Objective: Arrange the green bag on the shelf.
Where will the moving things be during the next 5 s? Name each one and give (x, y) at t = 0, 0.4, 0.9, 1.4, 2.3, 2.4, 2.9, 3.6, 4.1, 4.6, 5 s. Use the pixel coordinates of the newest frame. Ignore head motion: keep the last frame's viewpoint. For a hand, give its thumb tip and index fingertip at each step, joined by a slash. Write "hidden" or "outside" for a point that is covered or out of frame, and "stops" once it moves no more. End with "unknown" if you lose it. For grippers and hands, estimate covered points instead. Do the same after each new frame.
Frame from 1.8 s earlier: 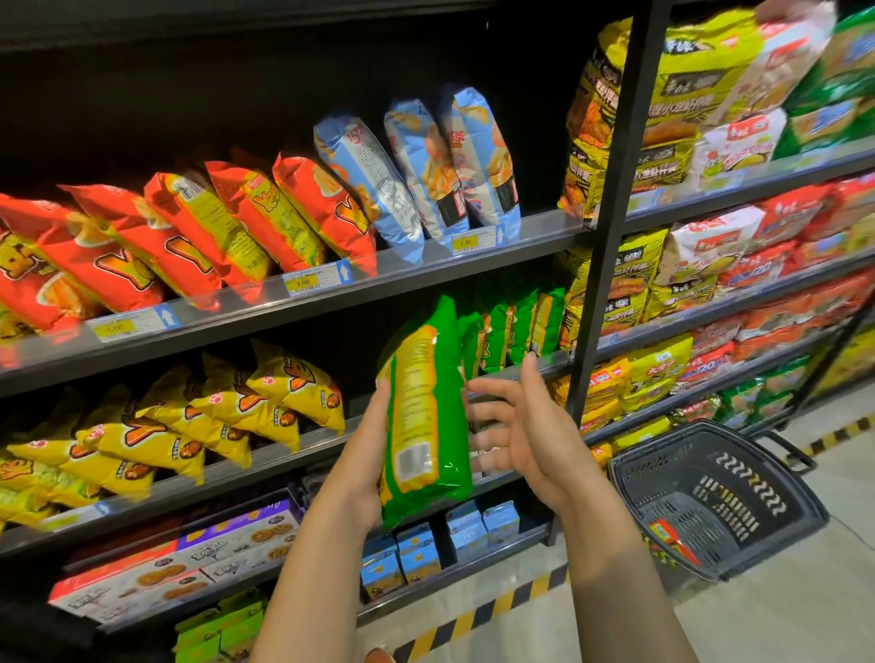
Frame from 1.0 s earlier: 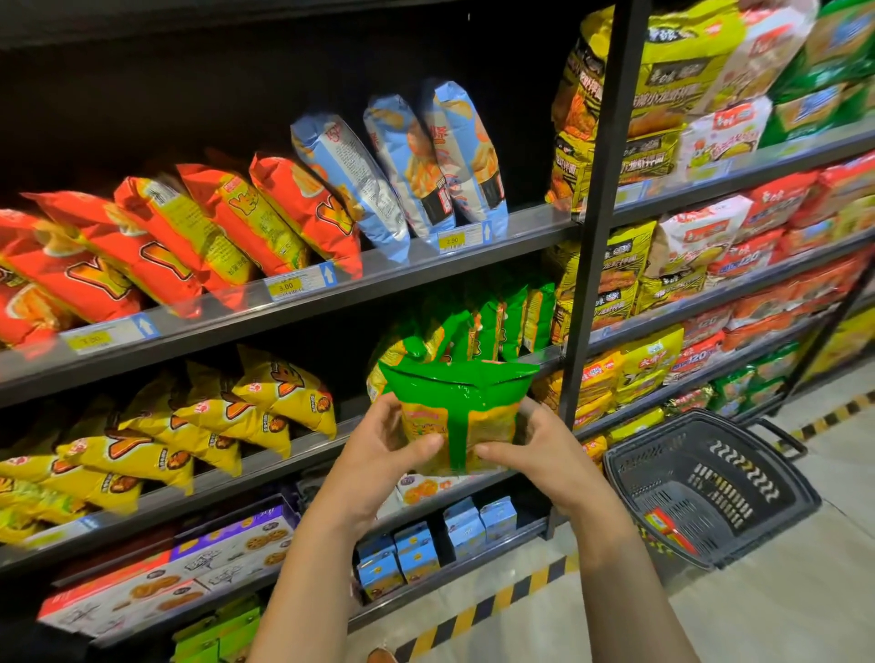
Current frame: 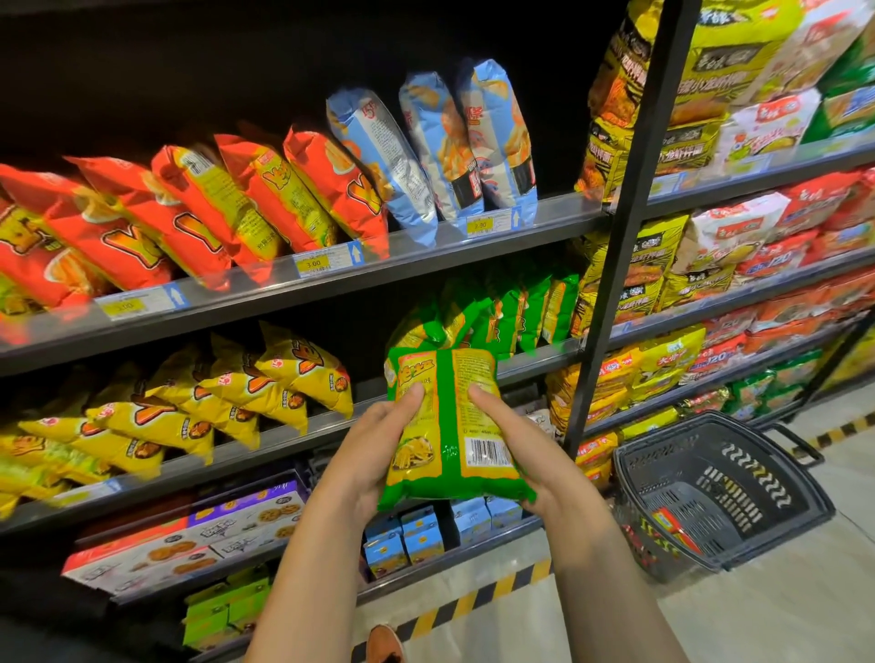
green fries snack bag: (448, 424) (468, 403) (419, 407) (419, 399) (347, 356) (346, 348) (351, 339) (349, 344) (350, 349) (348, 346) (359, 356)
green fries snack bag: (414, 335) (414, 335) (414, 335) (414, 335) (414, 335) (414, 335) (408, 336) (431, 330) (443, 330) (456, 350) (483, 415)
left hand: (426, 390)/(441, 408) (446, 384)/(438, 368) (432, 405)/(402, 389) (408, 411)/(402, 390) (364, 365)/(338, 358) (365, 356)/(336, 353) (369, 341)/(337, 347) (369, 349)/(339, 361) (373, 361)/(333, 373) (376, 358)/(338, 373) (474, 378)/(472, 384)
right hand: (471, 382)/(457, 396) (456, 392)/(463, 380) (467, 396)/(466, 378) (444, 394)/(443, 381) (415, 335)/(446, 331) (412, 326)/(449, 325) (416, 321)/(441, 326) (442, 311)/(470, 315) (453, 314)/(482, 319) (476, 330)/(497, 327) (519, 349)/(509, 361)

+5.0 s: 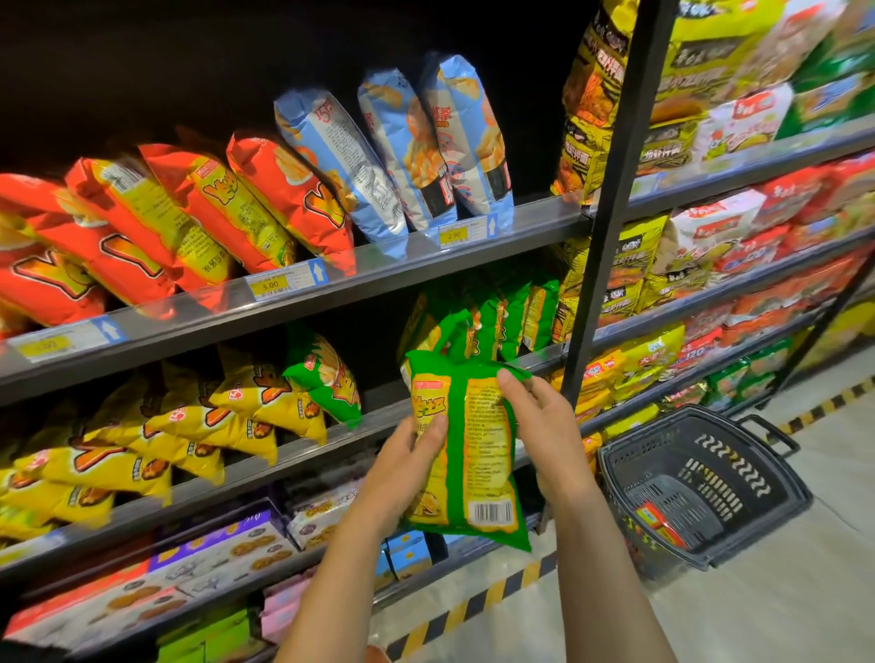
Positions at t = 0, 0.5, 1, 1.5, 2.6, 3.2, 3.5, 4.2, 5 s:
green fries snack bag: (465, 448) (499, 446) (509, 442) (465, 441) (559, 430) (527, 488) (514, 475) (462, 443) (409, 390)
left hand: (452, 411)/(451, 411) (485, 393)/(479, 406) (418, 361)/(455, 384) (416, 380)/(465, 404) (523, 471)/(498, 393) (498, 420)/(512, 440) (485, 426)/(462, 414) (476, 425)/(438, 404) (410, 410)/(398, 387)
right hand: (501, 374)/(490, 385) (514, 401)/(505, 399) (549, 398)/(509, 402) (606, 373)/(520, 392) (560, 471)/(574, 403) (568, 420)/(512, 415) (522, 434)/(511, 426) (514, 418)/(509, 386) (428, 394)/(431, 373)

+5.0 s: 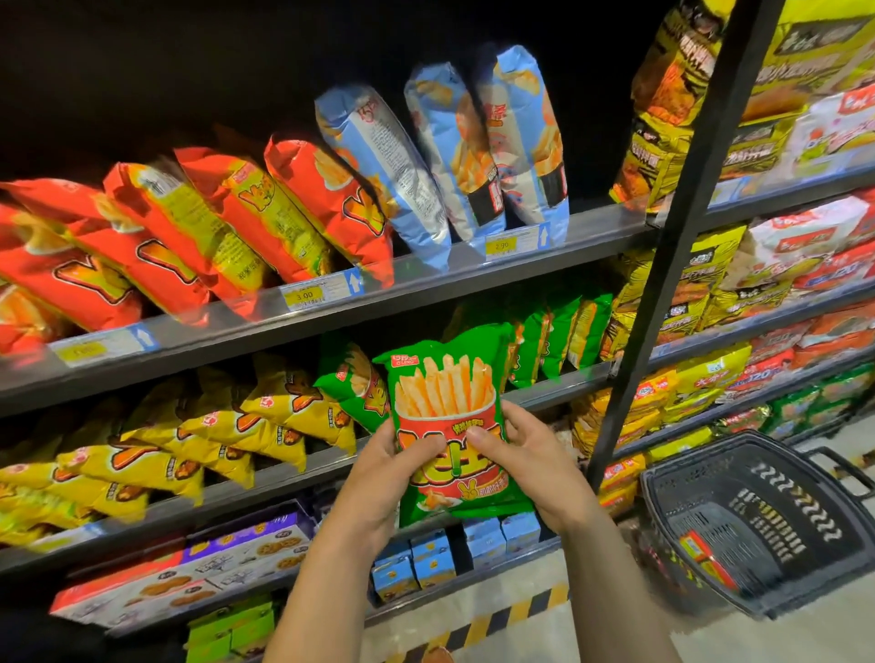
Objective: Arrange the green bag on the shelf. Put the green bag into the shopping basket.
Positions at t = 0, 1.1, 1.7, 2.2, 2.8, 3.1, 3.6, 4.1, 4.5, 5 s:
green fries snack bag: (448, 424) (393, 362) (396, 368) (397, 365) (403, 377) stops
green fries snack bag: (466, 352) (466, 352) (470, 345) (487, 353) (554, 391) (590, 414) (593, 429) (576, 404) (621, 378) (742, 417)
left hand: (447, 442)/(435, 413) (414, 358)/(366, 368) (423, 373)/(378, 388) (418, 372)/(383, 394) (555, 370)/(547, 372) (589, 391)/(584, 393) (604, 340)/(547, 347) (557, 327)/(537, 335) (621, 330)/(611, 330) (759, 363)/(743, 366)
right hand: (468, 428)/(471, 400) (475, 357)/(476, 378) (483, 348)/(488, 371) (509, 341)/(527, 361) (600, 336)/(579, 347) (643, 327)/(647, 346) (635, 344)/(629, 351) (627, 365)/(606, 364) (660, 345)/(650, 348) (786, 382)/(774, 388)

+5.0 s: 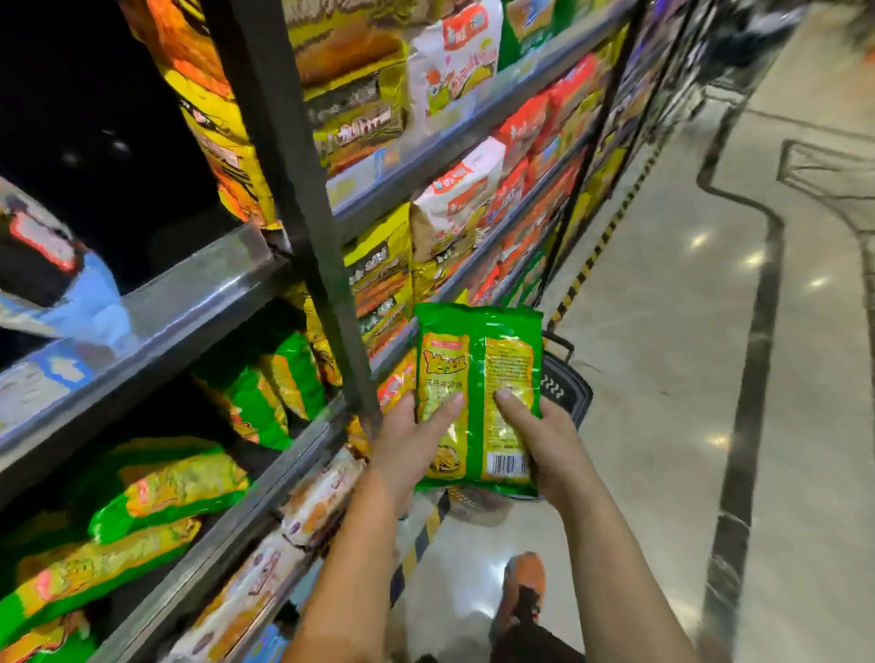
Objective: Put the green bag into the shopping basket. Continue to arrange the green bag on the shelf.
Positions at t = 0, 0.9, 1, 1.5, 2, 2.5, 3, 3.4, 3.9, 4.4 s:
green fries snack bag: (477, 396) (534, 343) (526, 357) (497, 430) (488, 463) (492, 451) stops
left hand: (465, 393)/(456, 383) (529, 335)/(521, 345) (522, 347)/(513, 357) (487, 425)/(484, 425) (480, 456)/(475, 458) (486, 446)/(470, 442) (511, 402)/(495, 392) (489, 401)/(462, 392) (352, 621)/(304, 617) (211, 632)/(140, 637)
right hand: (495, 392)/(489, 389) (543, 337)/(541, 353) (535, 353)/(534, 369) (503, 426)/(505, 435) (493, 459)/(497, 469) (500, 453)/(513, 461) (521, 401)/(530, 393) (493, 391)/(497, 366) (388, 578)/(383, 509) (245, 597)/(241, 520)

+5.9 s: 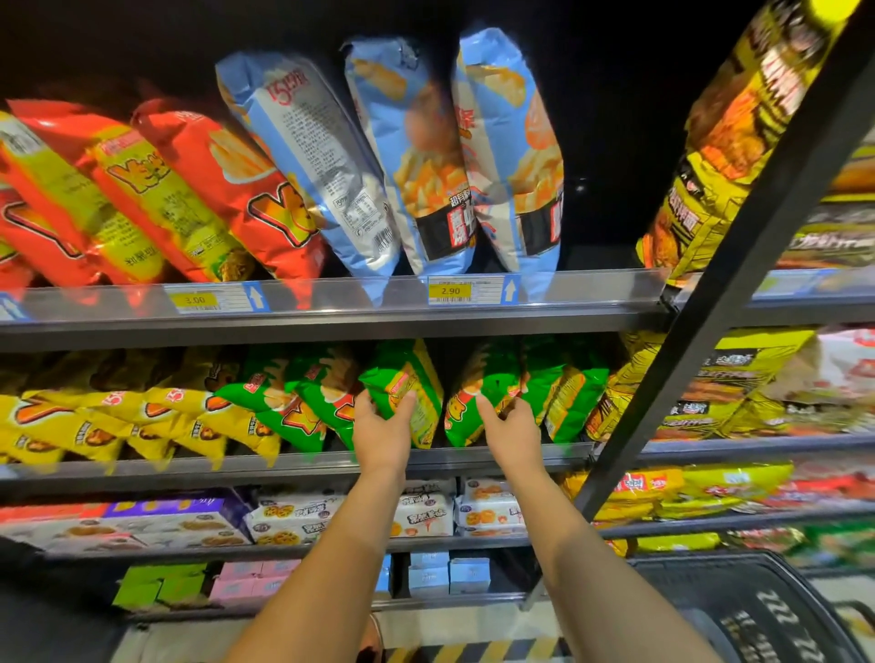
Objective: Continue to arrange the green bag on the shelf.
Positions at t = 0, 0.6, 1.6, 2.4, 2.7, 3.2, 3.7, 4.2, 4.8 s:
green fries snack bag: (406, 390) (451, 437) (477, 462) (506, 488) (512, 506) (524, 516) (511, 504) (485, 508) (463, 463)
green fries snack bag: (481, 392) (546, 401) stops
left hand: (412, 392)/(389, 388) (437, 410)/(431, 407) (457, 391)/(452, 426) (480, 524)/(460, 455) (483, 501)/(457, 447) (490, 456)/(497, 464) (519, 458)/(501, 449) (459, 482)/(452, 466) (440, 470)/(425, 440)
right hand: (480, 396)/(495, 408) (471, 399)/(475, 394) (548, 384)/(494, 412) (509, 530)/(516, 466) (517, 498)/(509, 468) (527, 446)/(497, 461) (518, 434)/(488, 427) (504, 468)/(485, 445) (469, 444)/(475, 407)

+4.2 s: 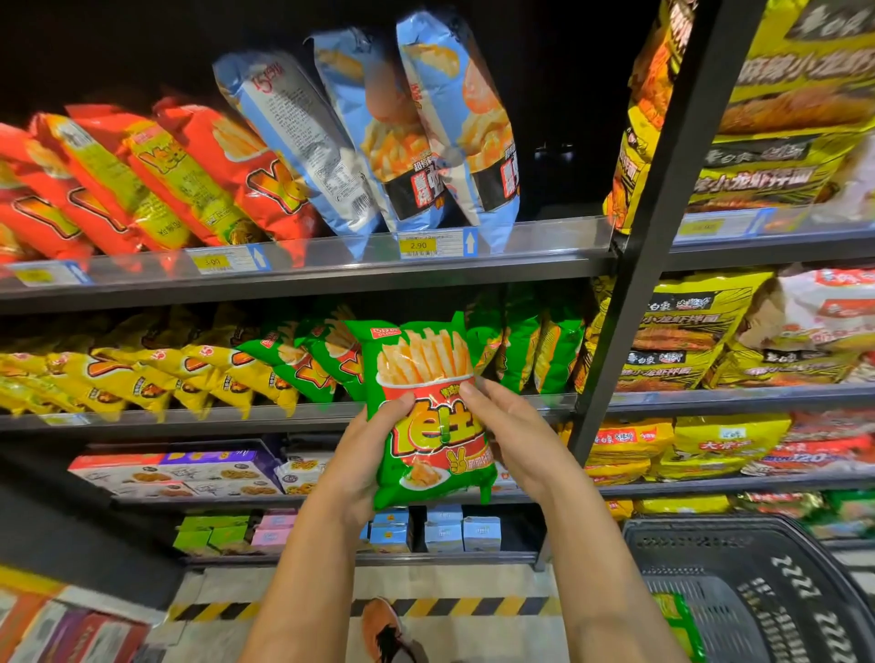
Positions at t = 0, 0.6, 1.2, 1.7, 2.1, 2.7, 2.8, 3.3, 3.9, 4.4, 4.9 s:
green fries snack bag: (428, 410) (408, 368) (371, 320) (379, 314) (372, 323) (384, 340) stops
green fries snack bag: (481, 331) (481, 331) (461, 337) (459, 336) (460, 334) (482, 342) (481, 356) (488, 394) (510, 402) (450, 397) (473, 391)
left hand: (418, 400)/(423, 396) (412, 399)/(403, 377) (401, 351)/(365, 341) (412, 342)/(378, 346) (409, 353)/(361, 370) (406, 365)/(373, 390) (410, 363)/(384, 389) (454, 365)/(469, 379) (402, 326)/(442, 356) (412, 356)/(457, 376) (454, 359)/(448, 353)
right hand: (456, 389)/(454, 381) (430, 372)/(449, 351) (449, 343)/(494, 346) (455, 349)/(487, 355) (457, 349)/(489, 353) (480, 351)/(501, 351) (481, 362)/(497, 358) (503, 372)/(499, 371) (533, 373)/(505, 383) (574, 338)/(503, 363) (481, 388)/(481, 370)

